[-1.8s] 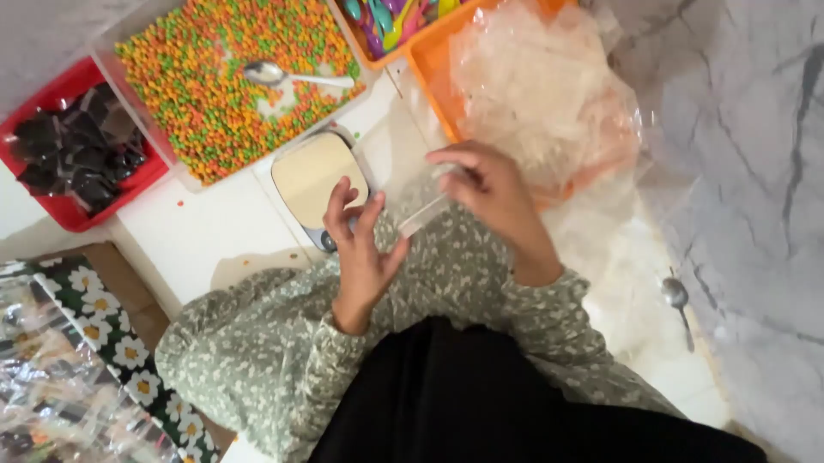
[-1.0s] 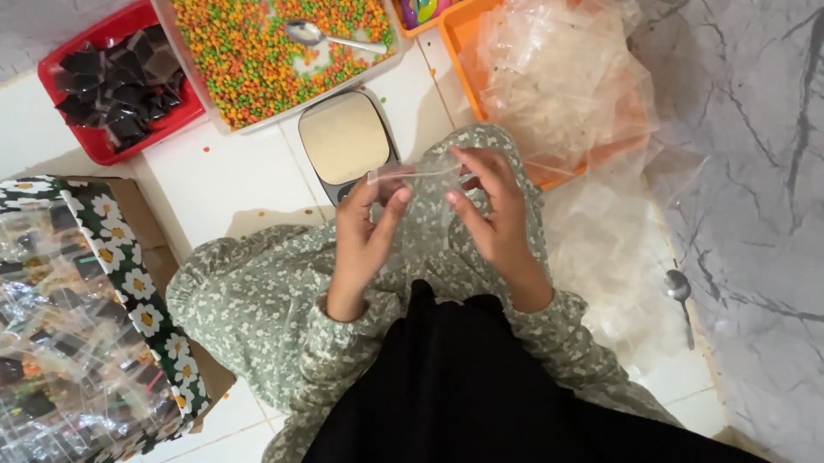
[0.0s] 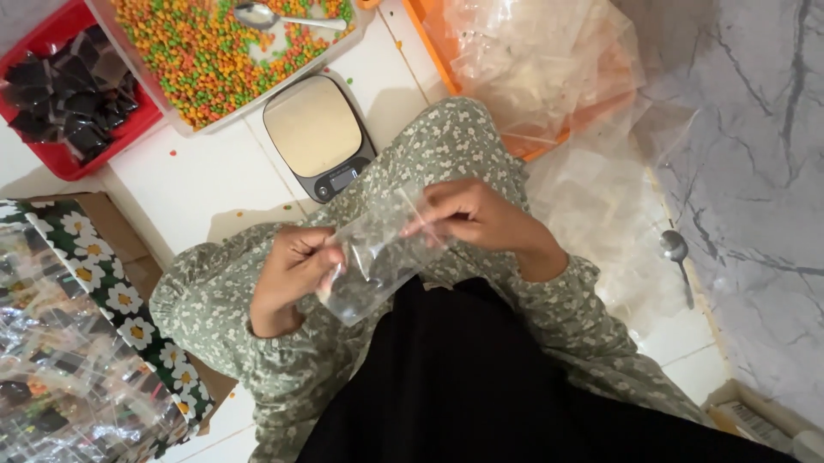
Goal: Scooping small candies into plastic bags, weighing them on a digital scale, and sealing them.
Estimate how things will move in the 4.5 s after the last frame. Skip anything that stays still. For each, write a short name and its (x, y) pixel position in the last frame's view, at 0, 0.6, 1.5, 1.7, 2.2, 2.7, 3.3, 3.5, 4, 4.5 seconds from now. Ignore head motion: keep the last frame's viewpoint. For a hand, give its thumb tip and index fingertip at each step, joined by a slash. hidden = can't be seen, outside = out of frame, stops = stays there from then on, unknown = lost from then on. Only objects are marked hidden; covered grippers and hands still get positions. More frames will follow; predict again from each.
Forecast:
small clear zip bag: (376, 255) (383, 202) (335, 128) (334, 132) (325, 128) (336, 123) (289, 157) (265, 154) (236, 159) (236, 159)
small yellow plastic spoon: hidden hidden hidden hidden outside (329, 109) (280, 159) (254, 154) (224, 164) (226, 164)
metal spoon: (278, 19) (278, 19) (278, 19) (278, 19) (278, 19) (278, 19) (278, 19) outside outside outside
left hand: (345, 249)/(328, 274) (420, 236)/(394, 153) (367, 145)/(316, 92) (364, 150)/(315, 100) (360, 142)/(308, 91) (377, 133)/(311, 77) (327, 168)/(268, 128) (305, 166)/(237, 126) (271, 166)/(207, 137) (268, 160)/(209, 136)
right hand: (428, 227)/(410, 231) (402, 212)/(401, 189) outside outside outside (344, 89)/(306, 57) (324, 48)/(311, 43) outside outside (353, 2)/outside

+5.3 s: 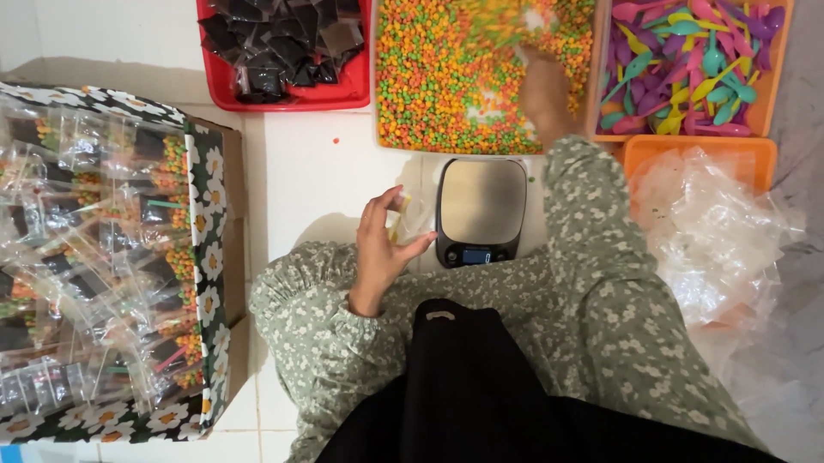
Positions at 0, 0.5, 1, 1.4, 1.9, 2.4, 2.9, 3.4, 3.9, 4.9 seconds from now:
small clear zip bag: (411, 219) (414, 220) (433, 126) (461, 89) (427, 86) (378, 105) (394, 100) (450, 91) (419, 88) (385, 106)
small yellow plastic spoon: (398, 217) (401, 217) (426, 118) (429, 103) (432, 83) (380, 102) (397, 95) (410, 88) (423, 80) (389, 100)
metal spoon: (512, 44) (462, 124) (505, 84) (504, 79) (568, 62) (453, 117) (496, 77) (493, 101) (543, 121) (466, 94)
left hand: (436, 237)/(398, 186) (439, 236)/(404, 189) (459, 151)/(422, 93) (478, 117)/(458, 55) (457, 107)/(416, 48) (403, 125)/(362, 73) (416, 121)/(382, 62) (464, 106)/(436, 54) (441, 105)/(404, 49) (403, 125)/(368, 75)
right hand: (541, 79)/(518, 44) (489, 127)/(465, 116) (566, 96)/(543, 82) (568, 78)/(539, 69) (613, 80)/(594, 64) (478, 125)/(460, 122) (557, 92)/(537, 81) (527, 116)/(528, 106) (587, 128)/(573, 123) (515, 99)/(498, 96)

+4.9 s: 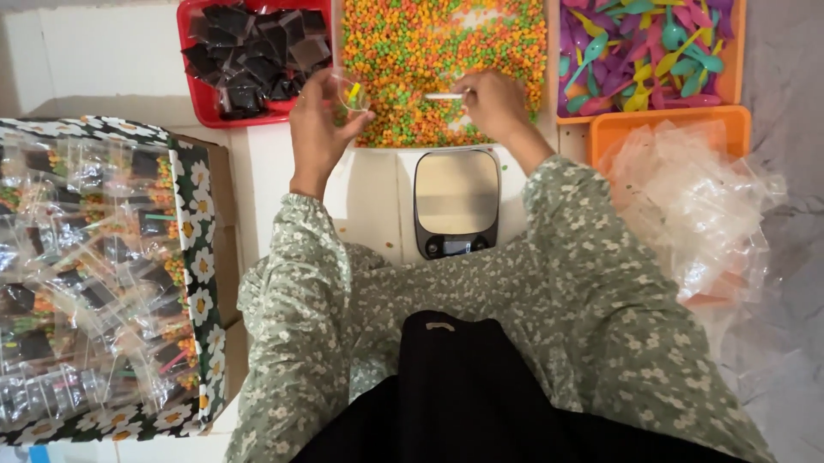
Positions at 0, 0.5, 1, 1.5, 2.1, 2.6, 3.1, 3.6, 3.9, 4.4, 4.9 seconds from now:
small clear zip bag: (350, 99) (393, 86) (396, 88) (398, 102) (423, 148) (442, 203) (440, 205) (447, 196) stops
small yellow plastic spoon: (353, 94) (379, 83) (406, 72) (400, 84) (429, 145) (439, 167) (448, 188) (466, 184) (473, 188) stops
metal spoon: (427, 96) (434, 65) (490, 40) (497, 124) (491, 127) (463, 196) stops
left hand: (369, 116)/(333, 72) (413, 105)/(378, 55) (420, 86)/(387, 59) (426, 92)/(391, 75) (460, 166)/(419, 134) (469, 201)/(434, 174) (400, 214)/(415, 214) (374, 228)/(373, 215) (378, 234)/(379, 223) (426, 300)/(418, 293) (425, 301)/(417, 295)
right hand: (467, 93)/(453, 93) (474, 56)/(459, 58) (538, 56)/(523, 43) (530, 141)/(520, 133) (513, 142)/(516, 120) (458, 221)/(449, 189) (472, 203)/(472, 201) (486, 181)/(484, 181) (496, 189)/(495, 186) (499, 194)/(503, 185) (500, 196)/(505, 187)

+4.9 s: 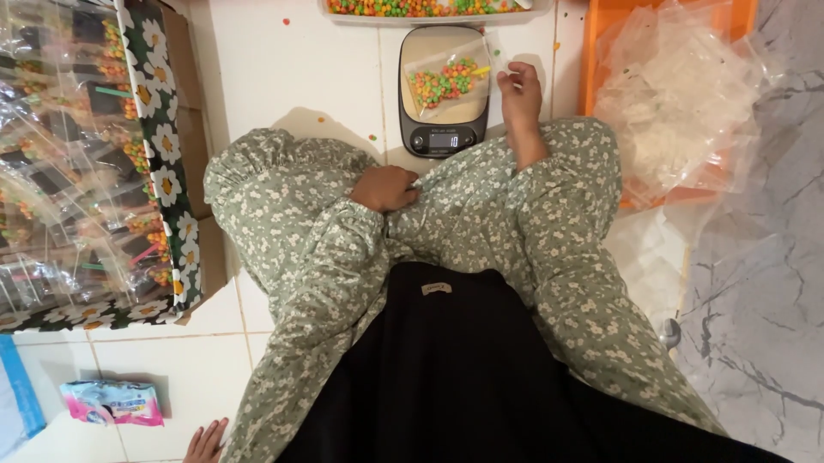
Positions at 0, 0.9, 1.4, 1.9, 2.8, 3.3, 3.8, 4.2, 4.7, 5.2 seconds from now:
small clear zip bag: (448, 80) (449, 80) (398, 41) (309, 20) outside outside (276, 10) (393, 55) (423, 80) (421, 81)
small yellow plastic spoon: (472, 73) (476, 74) (419, 31) outside outside outside (276, 1) (389, 66) (421, 86) (421, 86)
dark chocolate sachet: hidden hidden hidden hidden hidden hidden outside (413, 40) (457, 71) (458, 80)
left hand: (414, 194)/(405, 188) (417, 172)/(419, 155) (463, 175)/(450, 187) (464, 192)/(458, 186) (264, 4)/outside (255, 3)/outside (307, 30)/outside (420, 89)/(380, 5) (450, 109)/(419, 30) (453, 110)/(419, 30)
right hand: (502, 77)/(508, 66) (496, 80)/(498, 78) (440, 37)/(440, 33) (343, 8)/(342, 3) outside outside outside (421, 23)/(424, 11) (468, 54)/(470, 52) (463, 61)/(467, 57)

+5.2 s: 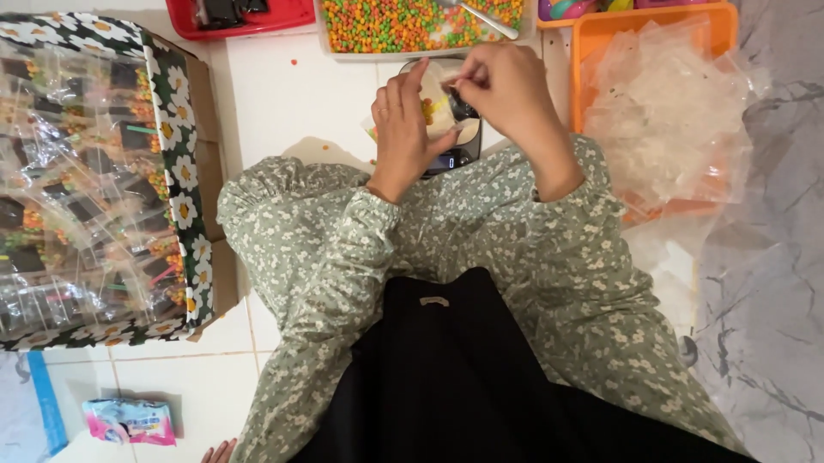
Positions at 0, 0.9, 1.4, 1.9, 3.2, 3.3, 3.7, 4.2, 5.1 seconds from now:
small clear zip bag: (427, 105) (426, 117) (440, 159) (433, 195) (427, 197) (427, 197) (436, 197) (432, 198) (428, 194)
small yellow plastic spoon: (427, 111) (438, 120) (445, 128) (435, 177) hidden hidden hidden hidden hidden
dark chocolate sachet: (460, 103) (430, 119) (451, 145) (440, 196) (436, 204) (437, 205) (443, 201) (439, 202) (434, 200)
left hand: (458, 130)/(423, 61) (457, 125)/(419, 60) (432, 134)/(427, 94) (414, 161)/(437, 159) (438, 185)/(434, 175) (440, 187)/(437, 177) (436, 181)/(435, 178) (428, 185)/(424, 184) (428, 184)/(424, 185)
right hand: (464, 85)/(467, 82) (445, 123)/(450, 70) (468, 125)/(511, 43) (446, 168)/(454, 145) (451, 185)/(455, 171) (447, 187)/(451, 175) (445, 178)/(451, 173) (437, 184)/(443, 179) (430, 184)/(434, 181)

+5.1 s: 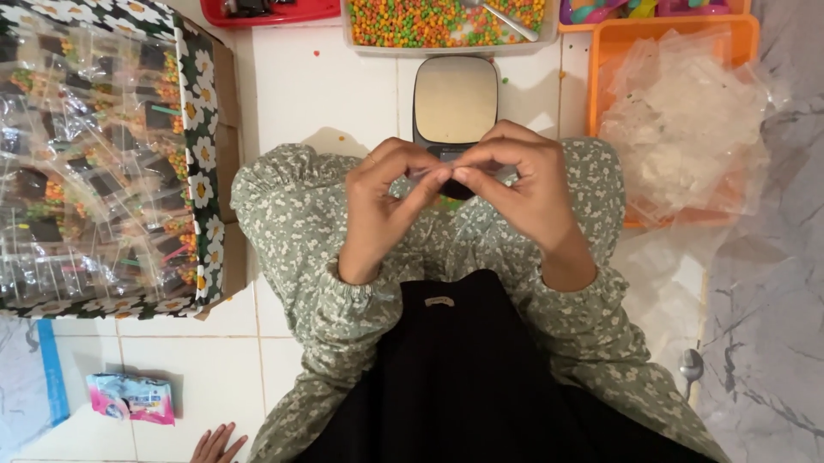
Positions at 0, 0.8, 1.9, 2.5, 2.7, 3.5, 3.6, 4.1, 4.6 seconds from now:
small clear zip bag: (449, 181) (441, 186) (401, 187) (195, 262) (203, 254) (235, 184) (235, 181) (225, 173) (202, 183)
small yellow plastic spoon: hidden (461, 175) (422, 176) hidden hidden (231, 170) (229, 166) (212, 161) (189, 177)
dark chocolate sachet: (455, 188) (446, 188) (413, 183) (201, 257) (206, 253) (238, 181) (238, 178) (223, 170) (200, 182)
left hand: (451, 171)/(446, 172) (429, 169)/(427, 171) (416, 206)/(400, 172) (214, 278)/(208, 279) (219, 273)/(207, 277) (268, 205)/(254, 208) (263, 205)/(256, 206) (257, 196)/(251, 206) (226, 205)/(233, 217)
right hand: (452, 173)/(455, 170) (464, 175)/(467, 165) (451, 141)/(458, 123) (485, 151)/(480, 133) (481, 147)/(474, 132) (448, 147)/(445, 135) (444, 142)/(442, 130) stops

